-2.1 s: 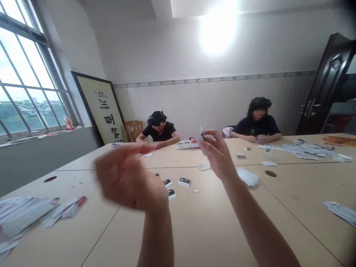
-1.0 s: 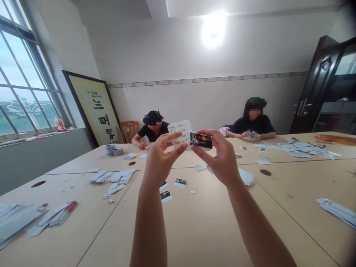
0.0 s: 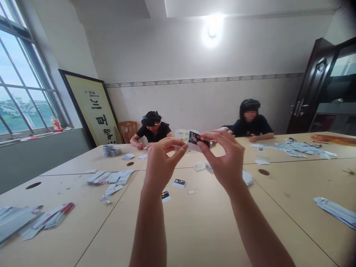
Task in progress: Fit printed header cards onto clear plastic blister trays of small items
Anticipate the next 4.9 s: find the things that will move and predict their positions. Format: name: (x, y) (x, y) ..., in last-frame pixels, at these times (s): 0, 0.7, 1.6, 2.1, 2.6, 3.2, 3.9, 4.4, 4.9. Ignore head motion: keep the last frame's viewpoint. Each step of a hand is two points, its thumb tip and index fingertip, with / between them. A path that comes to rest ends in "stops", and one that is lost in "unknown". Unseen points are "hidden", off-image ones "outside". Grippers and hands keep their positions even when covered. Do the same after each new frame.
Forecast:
clear plastic case of small yellow items: (185, 138) (177, 129) (164, 167) (187, 180) (190, 181) (185, 186) (182, 189) (186, 189) (183, 187)
black printed label: (199, 140) (195, 133) (195, 136) (196, 143) (197, 144) (197, 150) stops
left hand: (189, 145)/(187, 147) (181, 136)/(181, 134) (164, 133)/(172, 131) (191, 145)/(196, 143) (199, 148)/(199, 147) (198, 152)/(198, 158) (195, 154)/(198, 151) (199, 155)/(201, 152) (195, 153)/(199, 150)
right hand: (201, 142)/(199, 138) (206, 138)/(215, 129) (202, 140)/(204, 142) (197, 145)/(196, 146) (198, 145)/(197, 149) (195, 159)/(199, 160) (196, 157)/(200, 155) (197, 157)/(204, 158) (198, 155)/(204, 159)

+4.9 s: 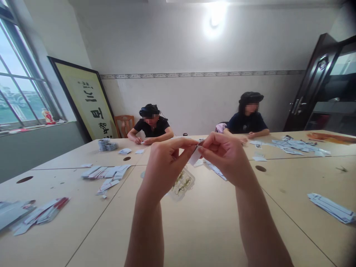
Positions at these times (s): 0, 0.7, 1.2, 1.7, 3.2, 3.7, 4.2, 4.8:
clear plastic case of small yellow items: (181, 184) (181, 182) (185, 182) (187, 175) (134, 162) hidden hidden (194, 172)
black printed label: (198, 147) (198, 148) (198, 145) (193, 143) (140, 134) hidden hidden (205, 154)
white label backing paper: hidden hidden hidden (195, 146) (213, 133) (225, 173) (243, 172) (243, 172)
left hand: (194, 148)/(199, 146) (194, 146)/(199, 143) (193, 146)/(197, 148) (187, 142)/(189, 145) (130, 139)/(130, 133) unknown
right hand: (197, 150)/(203, 155) (197, 151)/(203, 155) (196, 150)/(201, 156) (195, 148)/(203, 155) (222, 136)/(222, 140) (225, 167)/(227, 168) (223, 165)/(224, 167) (208, 150)/(202, 158)

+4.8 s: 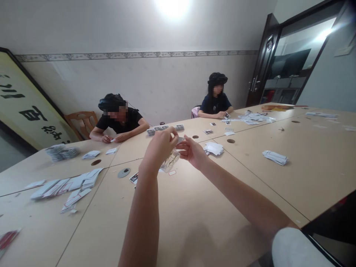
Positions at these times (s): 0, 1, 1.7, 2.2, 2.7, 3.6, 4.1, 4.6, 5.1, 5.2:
clear plastic case of small yellow items: (171, 160) (152, 151) (150, 135) (161, 124) (172, 118) (170, 119) (166, 132) (165, 133) (170, 128) (174, 127)
black printed label: (180, 140) (167, 102) (179, 93) (181, 99) (191, 97) (185, 99) (175, 117) (174, 118) (180, 116) (181, 115)
left hand: (175, 138)/(177, 141) (142, 120)/(144, 121) (138, 130)/(141, 131) (164, 129)/(166, 127) (168, 125)/(174, 120) (168, 124)/(172, 122) (137, 117)/(138, 115) (137, 118)/(138, 117) (175, 129)/(168, 120) (181, 131)/(178, 125)
right hand: (183, 136)/(178, 144) (152, 144)/(175, 100) (161, 127)/(185, 87) (158, 120)/(188, 94) (171, 118)/(195, 91) (171, 110)/(190, 95) (179, 121)/(168, 119) (176, 121)/(166, 120) (181, 119)/(174, 116) (184, 117)/(175, 115)

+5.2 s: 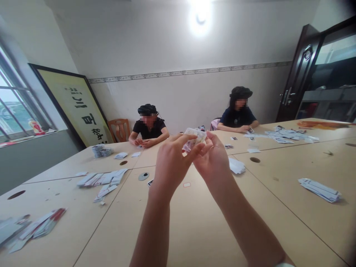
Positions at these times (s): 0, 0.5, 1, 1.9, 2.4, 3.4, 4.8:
clear plastic case of small yellow items: (194, 139) (192, 135) (185, 133) (181, 136) (183, 148) (188, 146) (192, 144)
black printed label: (202, 128) (211, 123) (211, 116) (218, 114) (229, 128) (214, 130) (200, 147)
left hand: (200, 144)/(198, 138) (194, 138)/(184, 130) (185, 140)/(171, 139) (179, 138)/(174, 140) (182, 144)/(181, 137) (189, 141)/(184, 135) (189, 138)/(187, 131)
right hand: (205, 131)/(196, 128) (195, 133)/(215, 123) (193, 130)/(217, 115) (202, 124)/(223, 112) (224, 129)/(233, 127) (215, 124)/(219, 127) (193, 141)/(200, 145)

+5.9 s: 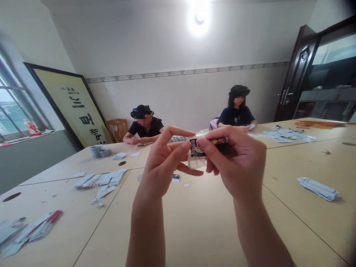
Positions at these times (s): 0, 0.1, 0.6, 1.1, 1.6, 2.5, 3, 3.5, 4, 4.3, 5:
clear plastic case of small yellow items: (198, 151) (198, 152) (197, 153) (197, 153) (198, 154) (198, 153) (198, 153) (197, 152) (196, 152) (196, 151) (195, 141)
black printed label: (207, 145) (207, 145) (207, 146) (207, 146) (208, 146) (208, 145) (207, 146) (206, 145) (205, 145) (204, 144) (198, 141)
left hand: (192, 142)/(195, 139) (191, 142)/(195, 139) (192, 142)/(195, 140) (194, 143)/(194, 140) (194, 142)/(193, 140) (195, 143)/(194, 140) (193, 140)/(193, 140) (199, 139)/(194, 141) (197, 138)/(193, 141) (198, 139)/(193, 142) (195, 139)/(189, 141)
right hand: (200, 139)/(205, 148) (201, 140)/(207, 149) (200, 140)/(205, 148) (200, 140)/(204, 148) (200, 139)/(205, 149) (200, 141)/(205, 149) (199, 140)/(203, 148) (199, 139)/(203, 148) (197, 139)/(202, 148) (196, 138)/(201, 146) (196, 132)/(196, 141)

